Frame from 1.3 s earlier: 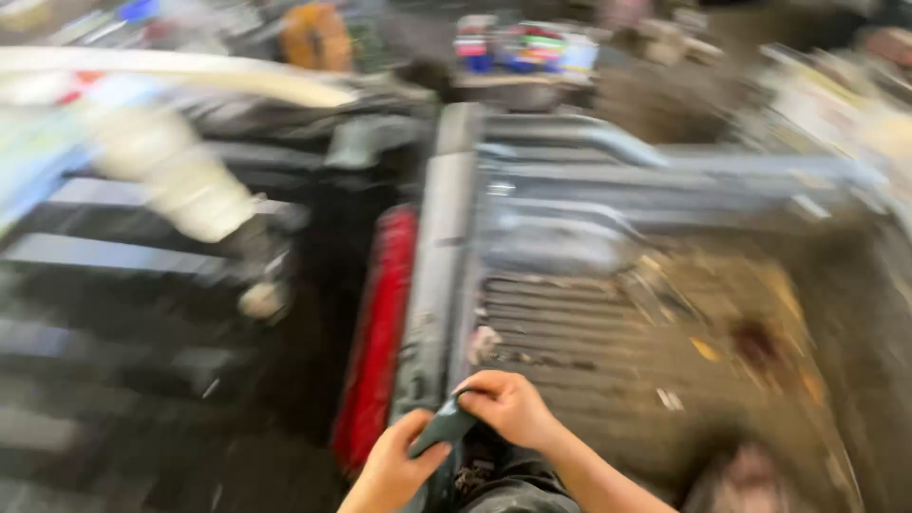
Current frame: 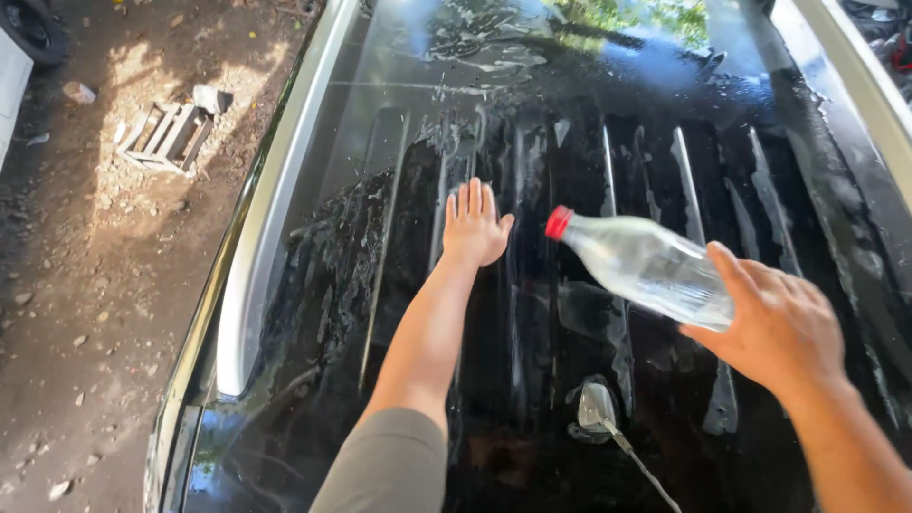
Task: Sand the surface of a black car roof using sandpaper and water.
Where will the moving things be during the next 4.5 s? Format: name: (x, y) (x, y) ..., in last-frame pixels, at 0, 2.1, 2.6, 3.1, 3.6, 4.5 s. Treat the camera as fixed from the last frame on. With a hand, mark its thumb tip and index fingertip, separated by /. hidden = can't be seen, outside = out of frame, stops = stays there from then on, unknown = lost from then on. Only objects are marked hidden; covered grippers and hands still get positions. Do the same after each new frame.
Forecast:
clear plastic bottle with red cap: (653, 271) hidden hidden outside outside outside
left hand: (509, 221)/(482, 186) outside outside outside outside outside

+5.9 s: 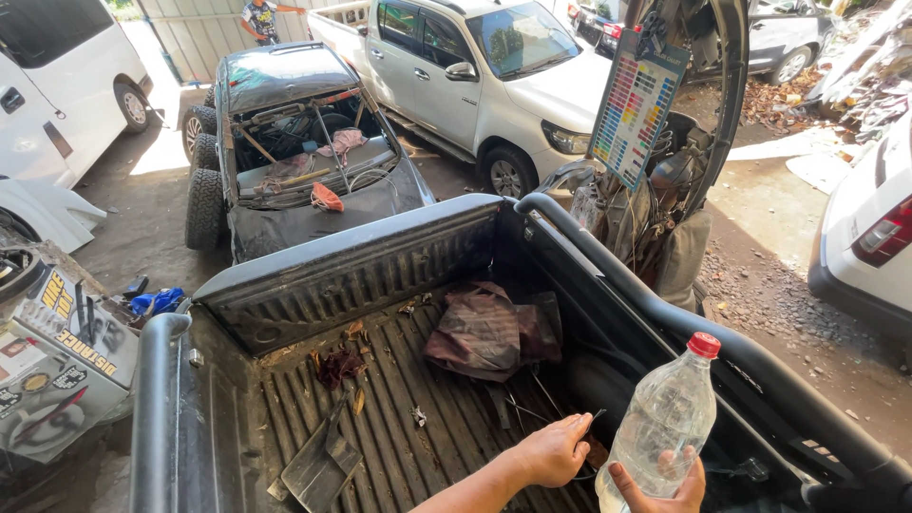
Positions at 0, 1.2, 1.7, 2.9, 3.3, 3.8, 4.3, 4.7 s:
right hand: (617, 464)/(673, 436) (616, 463)/(673, 437) (619, 462)/(683, 443) (618, 462)/(680, 437) (617, 461)/(686, 446) stops

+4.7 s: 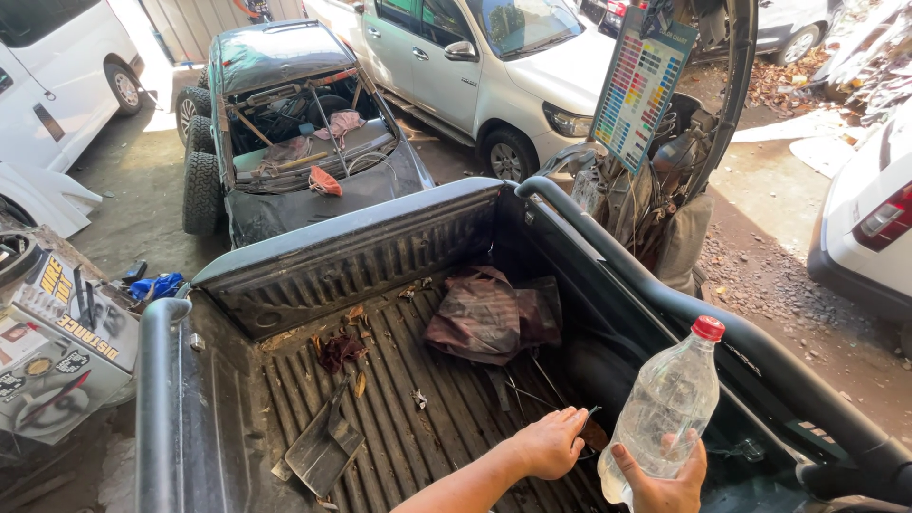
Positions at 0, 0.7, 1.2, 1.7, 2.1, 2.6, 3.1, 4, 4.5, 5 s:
small dark sandpaper piece: (591, 412) (594, 413) (594, 416) (595, 418) (595, 419) (595, 419) (595, 422) (593, 426) (594, 433) (600, 439)
left hand: (582, 442)/(582, 410) (583, 443)/(584, 409) (583, 447)/(585, 414) (584, 449)/(585, 416) (585, 450)/(586, 417) (583, 450)/(585, 416) (585, 454)/(587, 420) (580, 457)/(582, 424) (582, 463)/(584, 429) (588, 469)/(591, 436)

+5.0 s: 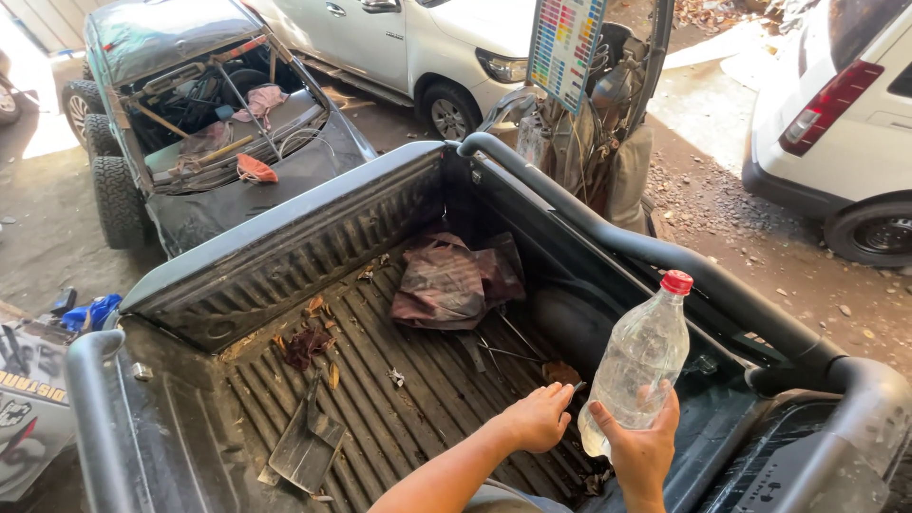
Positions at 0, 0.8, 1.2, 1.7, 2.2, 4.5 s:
clear plastic bottle with red cap: (638, 363) (683, 385) (748, 425) (764, 431) (804, 470) hidden
small dark sandpaper piece: (577, 388) (605, 390) (624, 390) (640, 388) (676, 360) (696, 260)
left hand: (569, 418)/(569, 385) (590, 411)/(594, 387) (605, 406)/(616, 386) (618, 398)/(634, 387) (665, 360)/(681, 360) (683, 279)/(685, 263)
right hand: (595, 404)/(666, 385) (630, 401)/(702, 407) (664, 413)/(740, 437) (685, 410)/(763, 452) (719, 427)/(794, 483) unknown

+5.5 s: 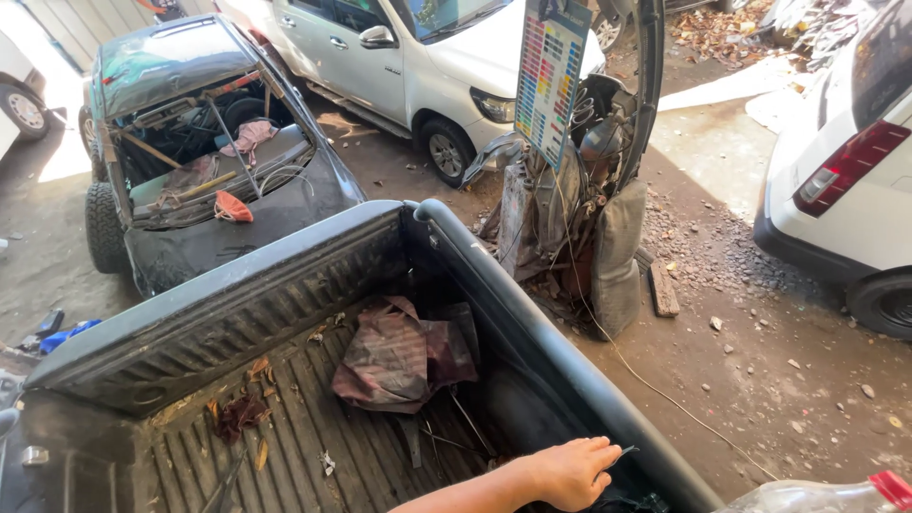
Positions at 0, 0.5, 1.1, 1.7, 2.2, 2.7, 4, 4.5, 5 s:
small dark sandpaper piece: (626, 452) (632, 463) hidden hidden hidden hidden outside outside outside
left hand: (606, 480)/(617, 452) (614, 490)/(626, 463) outside/(686, 502) outside outside outside unknown

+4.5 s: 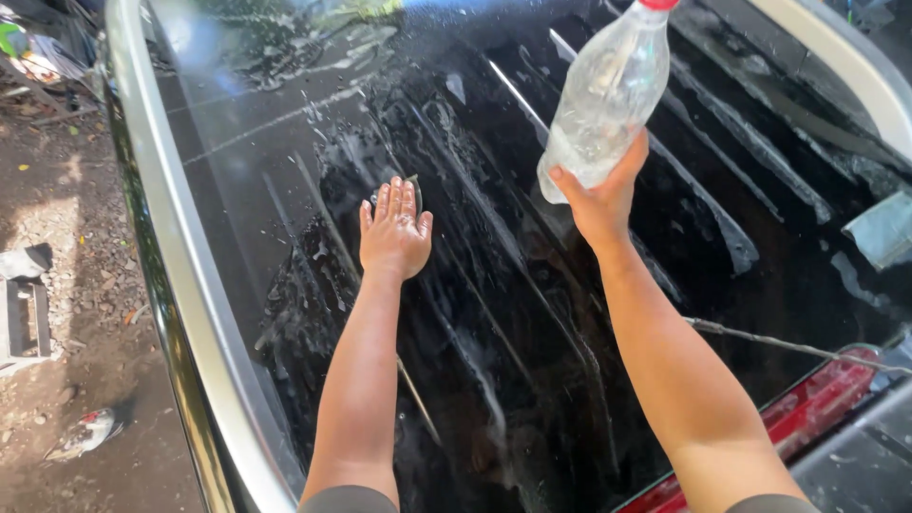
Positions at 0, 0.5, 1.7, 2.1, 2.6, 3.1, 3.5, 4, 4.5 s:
clear plastic bottle with red cap: (607, 100) outside stops
small dark sandpaper piece: (400, 195) (425, 187) (511, 78) (505, 85) (476, 109) (393, 16) outside (360, 40) (364, 51)
left hand: (427, 210)/(406, 179) (446, 203)/(427, 175) (530, 106)/(512, 68) (524, 112)/(506, 74) (501, 132)/(473, 101) (436, 32)/(404, 9) (441, 13)/outside (399, 51)/(363, 29) (401, 64)/(363, 43)
right hand: (557, 171)/(635, 117) (724, 375)/(743, 348) (774, 269)/(810, 243) (770, 273)/(806, 246) (765, 238)/(794, 215) (774, 279)/(794, 262) (770, 272)/(801, 254) (781, 257)/(811, 239) (788, 249)/(819, 230)

